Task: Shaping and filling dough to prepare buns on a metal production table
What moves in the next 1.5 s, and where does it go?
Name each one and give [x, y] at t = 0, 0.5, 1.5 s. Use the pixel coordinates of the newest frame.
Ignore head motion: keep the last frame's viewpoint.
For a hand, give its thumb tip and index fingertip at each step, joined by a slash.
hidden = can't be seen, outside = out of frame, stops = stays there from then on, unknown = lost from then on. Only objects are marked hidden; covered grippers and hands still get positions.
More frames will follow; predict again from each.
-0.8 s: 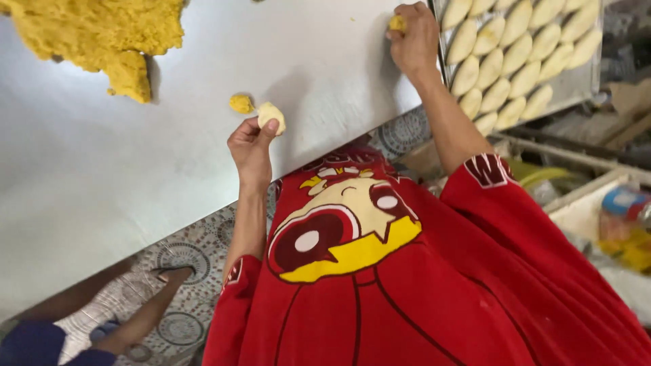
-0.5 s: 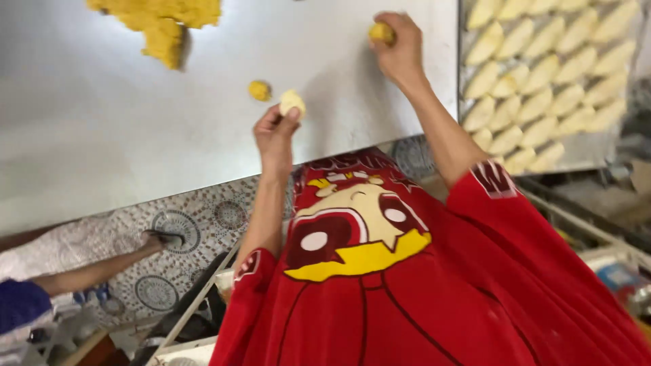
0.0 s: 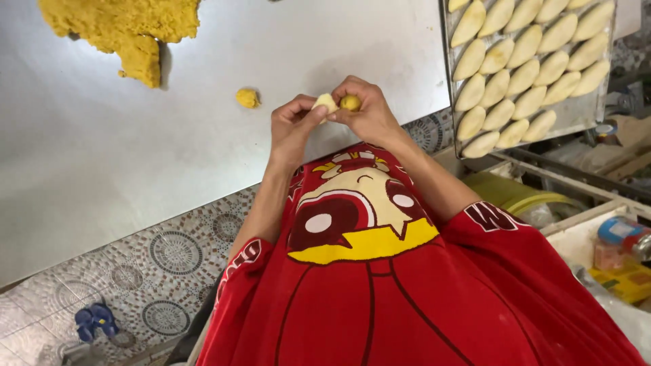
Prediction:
yellow filling ball: [350, 103] [325, 113] [329, 113]
left hand: [325, 103]/[323, 103] [319, 116]/[320, 97] [316, 88]/[333, 79]

